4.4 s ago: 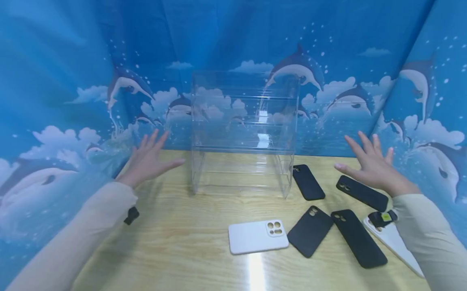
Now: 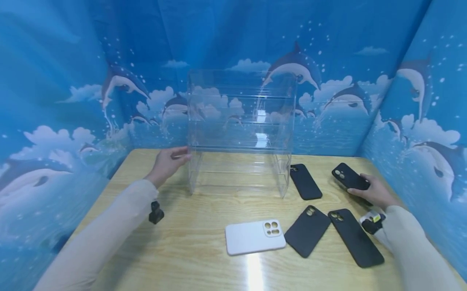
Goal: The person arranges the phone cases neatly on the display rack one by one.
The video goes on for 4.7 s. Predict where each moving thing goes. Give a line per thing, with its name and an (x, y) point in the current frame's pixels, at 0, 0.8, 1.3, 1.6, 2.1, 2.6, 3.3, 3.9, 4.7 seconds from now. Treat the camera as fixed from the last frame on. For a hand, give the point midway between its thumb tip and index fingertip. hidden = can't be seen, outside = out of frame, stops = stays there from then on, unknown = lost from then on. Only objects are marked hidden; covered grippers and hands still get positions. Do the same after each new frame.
black phone case: (354, 182) (335, 159) (327, 144) (316, 131) (293, 105) (285, 74) (274, 52) (270, 60) (267, 64)
right hand: (354, 181) (335, 156) (328, 140) (318, 128) (293, 103) (284, 72) (273, 51) (268, 57) (267, 62)

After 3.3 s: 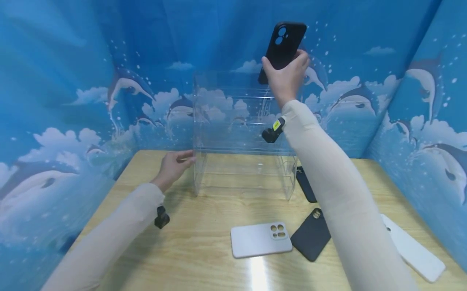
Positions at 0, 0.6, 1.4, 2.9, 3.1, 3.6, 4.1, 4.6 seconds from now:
black phone case: (281, 53) (277, 61) (274, 65) stops
right hand: (280, 52) (275, 58) (273, 63) (275, 72) (274, 73) (274, 74) (283, 69) (300, 90)

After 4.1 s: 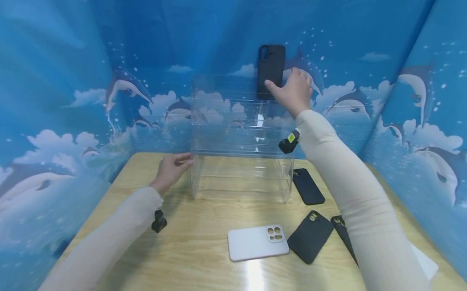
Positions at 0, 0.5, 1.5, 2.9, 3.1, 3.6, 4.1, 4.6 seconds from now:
black phone case: (311, 237) (311, 237) (311, 237) (312, 233) (313, 234) (314, 235) (320, 239) (319, 228)
right hand: (280, 73) (296, 93) (321, 191) (305, 217) (306, 217) (307, 217) (311, 219) (314, 207)

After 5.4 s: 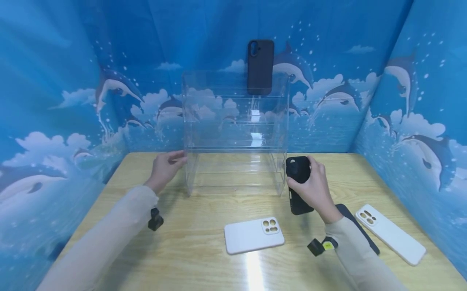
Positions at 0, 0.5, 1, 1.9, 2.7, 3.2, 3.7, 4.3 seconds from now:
black phone case: (300, 185) (289, 161) (275, 133) (253, 86) (244, 57) (243, 58) stops
right hand: (300, 166) (289, 141) (275, 112) (255, 62) (249, 36) (248, 38) (250, 42) (243, 39)

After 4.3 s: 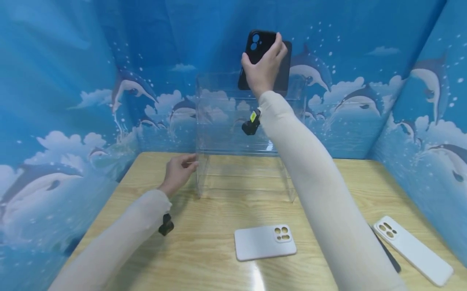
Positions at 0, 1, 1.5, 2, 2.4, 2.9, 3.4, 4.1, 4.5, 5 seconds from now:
black phone case: (256, 61) (252, 67) stops
right hand: (260, 40) (253, 48) (250, 58) (248, 66) (257, 76) (291, 94) (325, 124) (323, 171) (314, 178) (312, 180)

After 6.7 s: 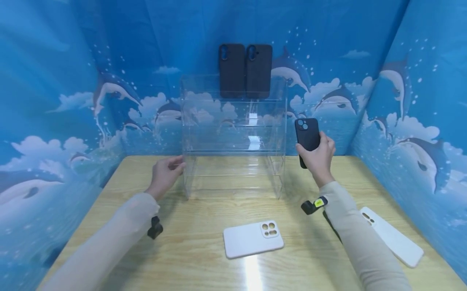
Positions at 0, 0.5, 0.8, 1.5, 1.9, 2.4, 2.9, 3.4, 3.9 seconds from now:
black phone case with square camera cutout: (309, 142) (304, 123) (296, 114) (274, 96) (271, 89) (265, 89) (263, 93) (262, 97) (260, 98)
right hand: (310, 135) (305, 116) (296, 106) (276, 88) (271, 82) (267, 83) (265, 88) (264, 90) (261, 93)

